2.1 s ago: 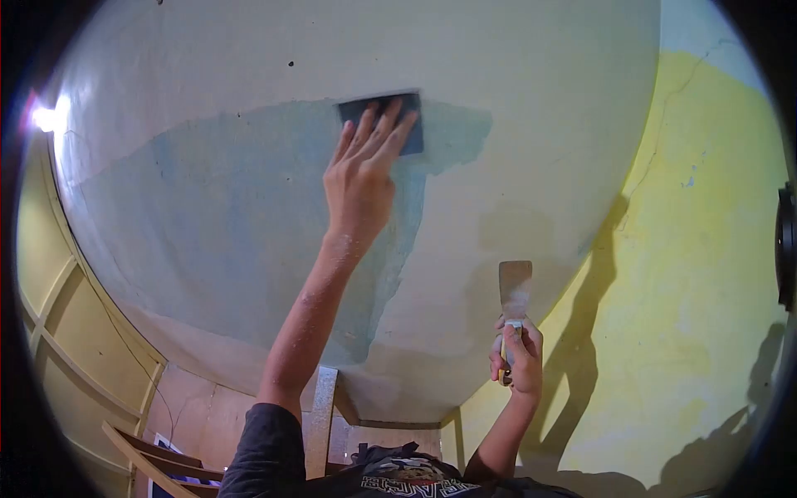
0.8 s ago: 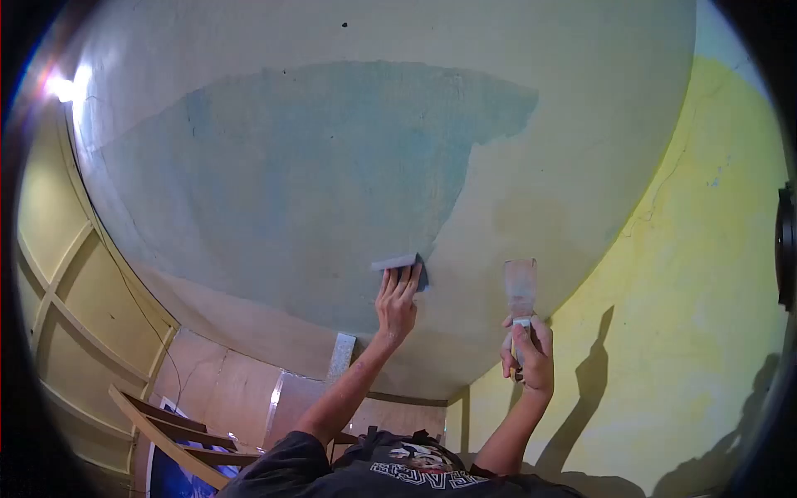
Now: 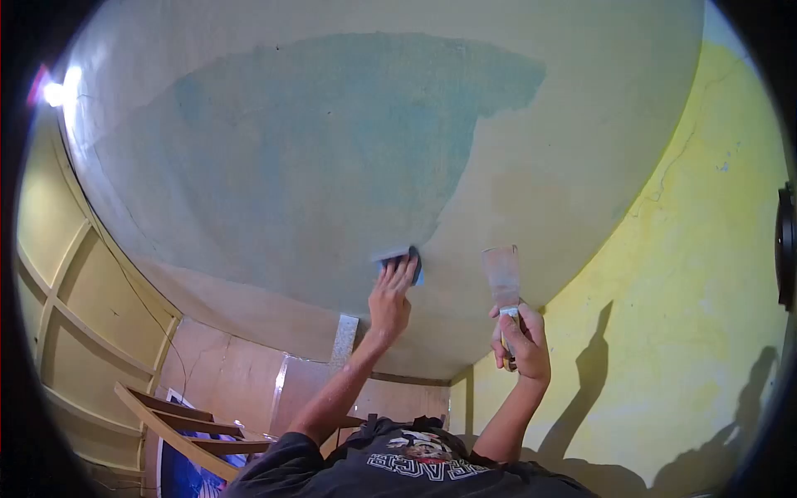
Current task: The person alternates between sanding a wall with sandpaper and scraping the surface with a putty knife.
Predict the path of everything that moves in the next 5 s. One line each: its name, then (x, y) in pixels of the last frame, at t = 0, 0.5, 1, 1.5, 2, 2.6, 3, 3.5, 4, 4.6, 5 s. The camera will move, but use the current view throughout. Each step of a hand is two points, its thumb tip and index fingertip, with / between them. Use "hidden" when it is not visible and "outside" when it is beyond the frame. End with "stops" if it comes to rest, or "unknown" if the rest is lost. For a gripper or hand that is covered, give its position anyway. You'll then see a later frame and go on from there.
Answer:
dark folded sandpaper: (398, 263) (329, 198) (313, 177) (343, 208) (430, 127) (430, 137) stops
putty knife with yellow handle: (507, 305) (507, 306) (512, 302) (525, 182) (524, 176) (524, 168) (523, 170) (525, 170) (524, 168) (531, 160) (526, 155)
left hand: (395, 286)/(410, 258) (329, 223)/(342, 194) (321, 214)/(330, 179) (341, 243)/(357, 208) (407, 165)/(458, 131) (411, 168)/(459, 136) (408, 172)/(457, 139) (409, 174)/(457, 141) (410, 171)/(453, 139) stops
right hand: (502, 315)/(494, 315) (504, 315)/(495, 317) (507, 308)/(496, 306) (526, 177)/(505, 182) (531, 166)/(506, 172) (531, 156)/(510, 163) (529, 157)/(508, 165) (528, 159)/(510, 167) (529, 154)/(513, 164) (534, 149)/(517, 160) (532, 144)/(516, 157)

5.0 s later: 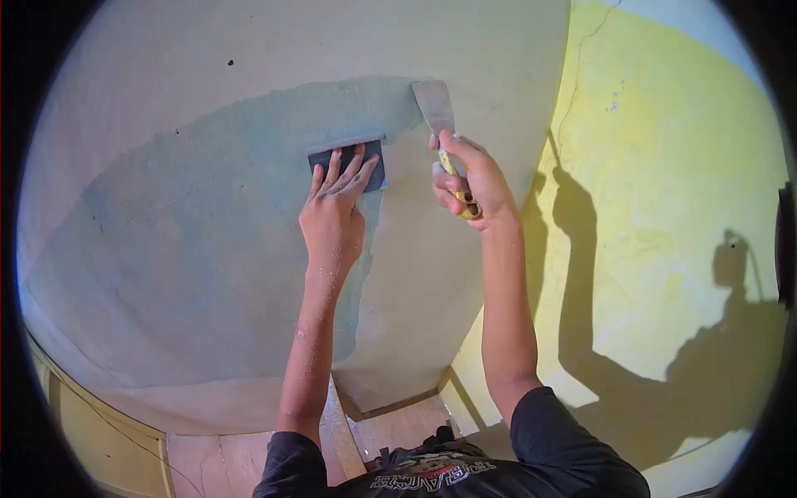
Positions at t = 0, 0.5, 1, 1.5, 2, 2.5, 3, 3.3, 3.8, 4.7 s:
dark folded sandpaper: (347, 164) (347, 164) (348, 164) (423, 153) (384, 228) (424, 243) (443, 277) (463, 280) (433, 276) (475, 258)
putty knife with yellow handle: (443, 142) (441, 145) (442, 169) (512, 243) (502, 249) (495, 251) (480, 261) (487, 256) (462, 272) (352, 133)
left hand: (341, 200)/(370, 156) (340, 199)/(370, 156) (339, 201)/(371, 156) (411, 187)/(441, 154) (380, 264)/(401, 226) (420, 279)/(428, 251) (450, 288)/(447, 271) (454, 303)/(451, 280) (464, 318)/(456, 304) (351, 144)/(317, 169)
right hand: (446, 130)/(435, 148) (446, 133)/(433, 152) (442, 161)/(430, 174) (513, 235)/(499, 242) (501, 247)/(489, 254) (492, 254)/(476, 255) (477, 264)/(466, 272) (483, 259)/(472, 263) (466, 267)/(452, 264) (514, 252)/(491, 243)

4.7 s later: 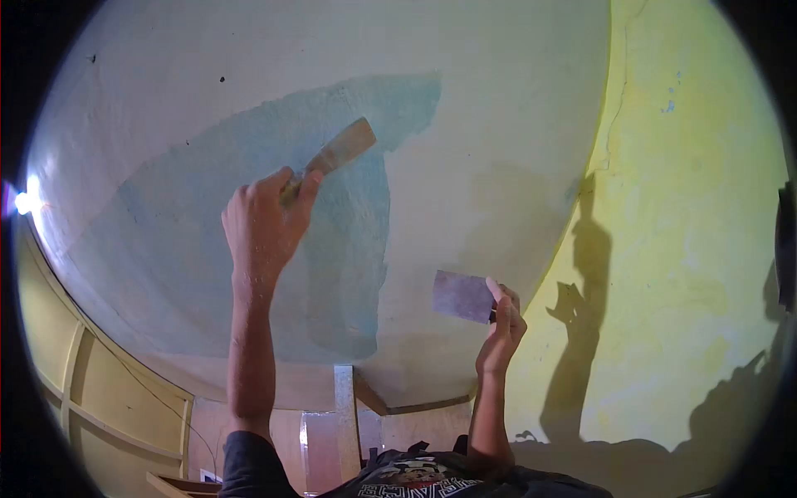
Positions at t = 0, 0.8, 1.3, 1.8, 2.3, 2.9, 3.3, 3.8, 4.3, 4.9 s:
dark folded sandpaper: (464, 296) (470, 298) (470, 297) (468, 297) (473, 296) (472, 297) (483, 296) (470, 298) stops
putty knife with yellow handle: (323, 163) (318, 174) (321, 170) (317, 176) (336, 177) (333, 174) (350, 160) (344, 150) (345, 144) (354, 149)
left hand: (318, 178)/(290, 200) (318, 183)/(290, 215) (325, 181)/(298, 208) (318, 189)/(294, 218) (338, 186)/(309, 213) (335, 186)/(308, 213) (348, 175)/(316, 193) (345, 158)/(306, 167) (345, 160)/(310, 168) (351, 163)/(317, 175)
right hand: (508, 298)/(490, 280) (511, 299)/(498, 283) (510, 296)/(497, 281) (507, 297)/(496, 282) (512, 295)/(500, 280) (514, 297)/(499, 281) (524, 297)/(508, 283) (509, 297)/(497, 281) stops

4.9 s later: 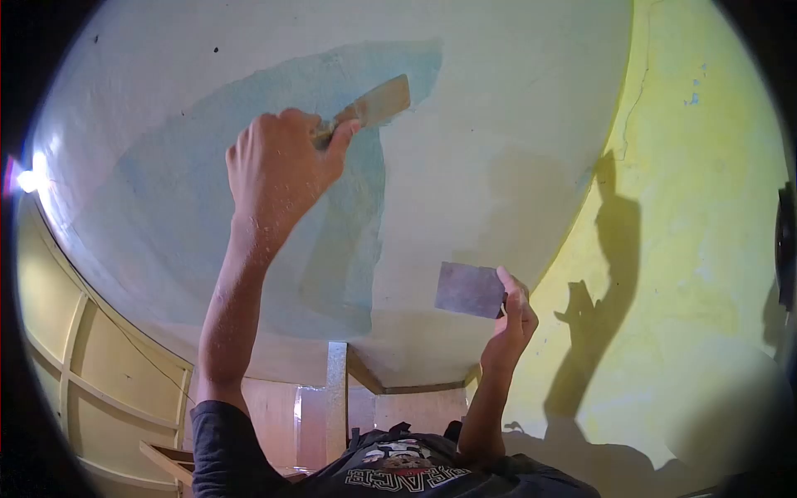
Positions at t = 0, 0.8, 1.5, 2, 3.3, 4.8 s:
putty knife with yellow handle: (351, 116) (347, 108) (350, 114) (354, 114) (336, 132) (315, 127)
left hand: (346, 130)/(309, 143) (349, 126)/(311, 141) (347, 128)/(312, 142) (354, 129)/(317, 155) (339, 148)/(306, 170) (313, 139)/(285, 132)

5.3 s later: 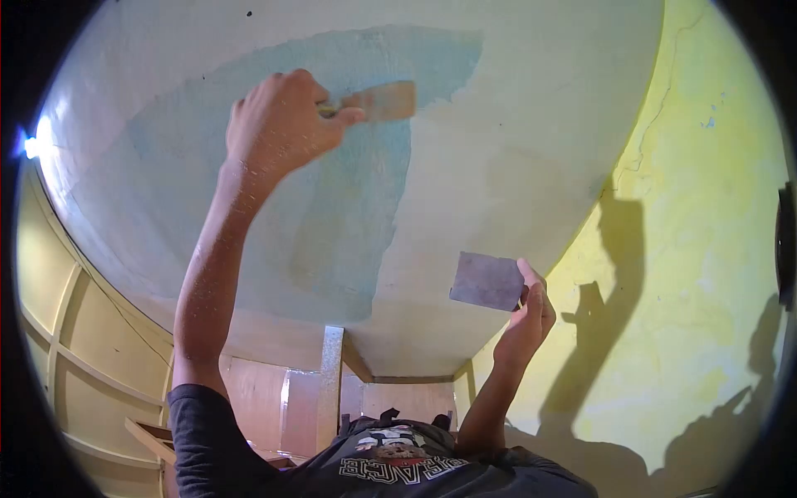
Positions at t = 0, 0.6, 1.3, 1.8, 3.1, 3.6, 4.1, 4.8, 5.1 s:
dark folded sandpaper: (488, 281) (494, 283) (491, 283) (498, 286) (492, 287) (494, 289) (501, 288) stops
putty knife with yellow handle: (355, 106) (348, 111) (408, 59) (409, 61) (383, 78) (397, 86) stops
left hand: (350, 118)/(317, 116) (342, 125)/(308, 126) (406, 67)/(358, 64) (408, 71)/(360, 63) (383, 88)/(341, 92) (395, 95)/(351, 103) (400, 98)/(356, 114) (399, 100)/(353, 110) (395, 106)/(351, 115)
right hand: (540, 284)/(523, 264) (544, 285)/(526, 268) (534, 282)/(522, 266) (543, 285)/(529, 269) (539, 282)/(524, 267) (544, 287)/(527, 271) (548, 286)/(532, 270) stops

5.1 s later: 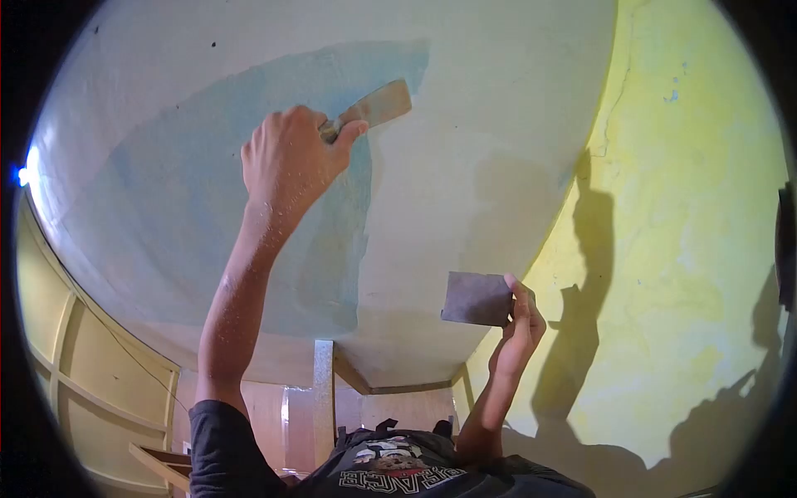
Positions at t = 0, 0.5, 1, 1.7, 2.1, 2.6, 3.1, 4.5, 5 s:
dark folded sandpaper: (477, 299) (475, 298) (468, 298) (471, 299) (470, 298) (469, 298) (471, 298) (536, 102) (411, 145)
putty knife with yellow handle: (356, 116) (351, 117) (355, 116) (345, 114) (349, 114) (351, 113) (356, 108) (380, 141) (334, 285)
left hand: (353, 132)/(312, 144) (351, 134)/(311, 149) (353, 129)/(315, 151) (351, 126)/(315, 147) (351, 130)/(312, 152) (351, 127)/(314, 149) (358, 119)/(318, 139) (378, 149)/(337, 163) (336, 289)/(321, 318)
right hand: (523, 296)/(508, 281) (520, 295)/(505, 279) (513, 293)/(498, 277) (518, 294)/(503, 278) (517, 294)/(502, 277) (517, 292)/(500, 276) (519, 290)/(503, 275) (527, 126)/(535, 91) (419, 181)/(380, 139)

